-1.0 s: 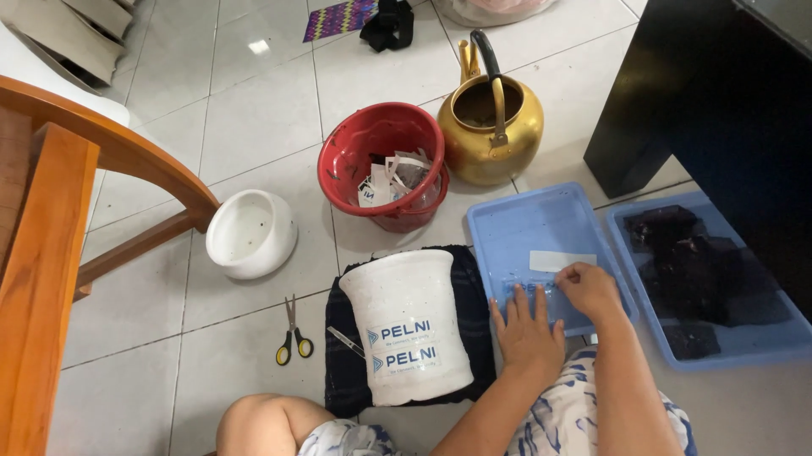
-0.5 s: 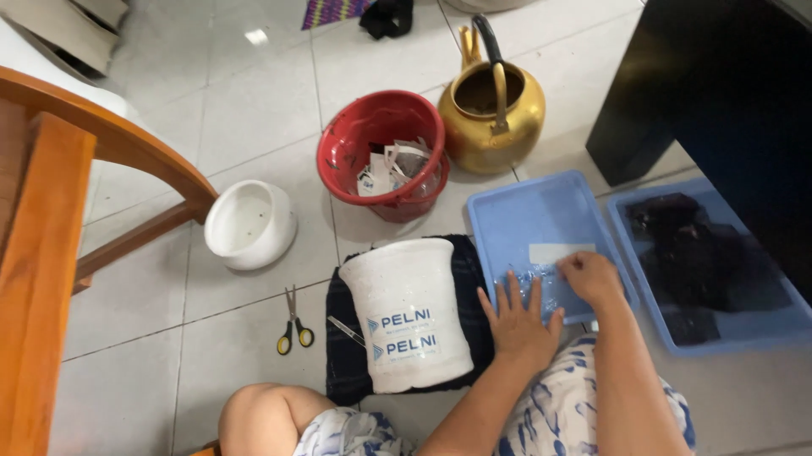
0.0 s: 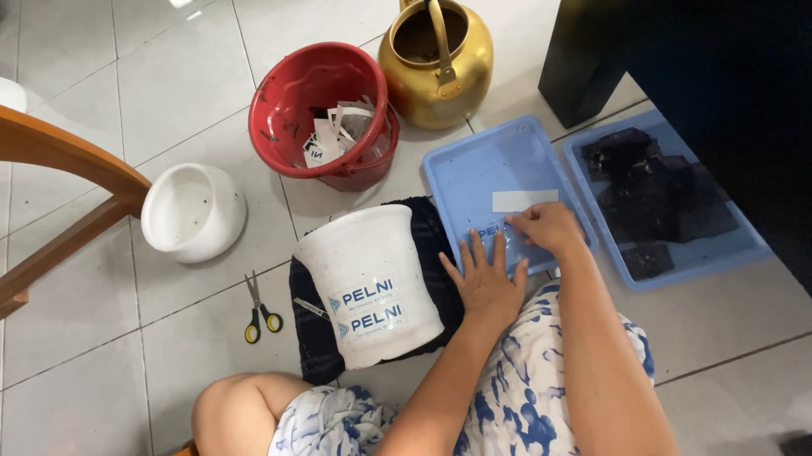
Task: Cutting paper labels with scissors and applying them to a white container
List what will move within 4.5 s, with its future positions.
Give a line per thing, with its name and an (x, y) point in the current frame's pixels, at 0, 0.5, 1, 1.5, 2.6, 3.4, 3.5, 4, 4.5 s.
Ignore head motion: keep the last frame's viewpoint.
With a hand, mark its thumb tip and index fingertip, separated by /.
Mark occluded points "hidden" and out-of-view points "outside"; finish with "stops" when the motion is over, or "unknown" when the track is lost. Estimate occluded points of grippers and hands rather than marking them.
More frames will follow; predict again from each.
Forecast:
right hand: (512, 219)/(518, 231) (521, 211)/(522, 219) (520, 208)/(523, 215) (523, 212)/(523, 220) (527, 205)/(524, 215) (523, 210)/(524, 217) (526, 209)/(526, 215) (520, 213)/(524, 218) (532, 204)/(529, 219)

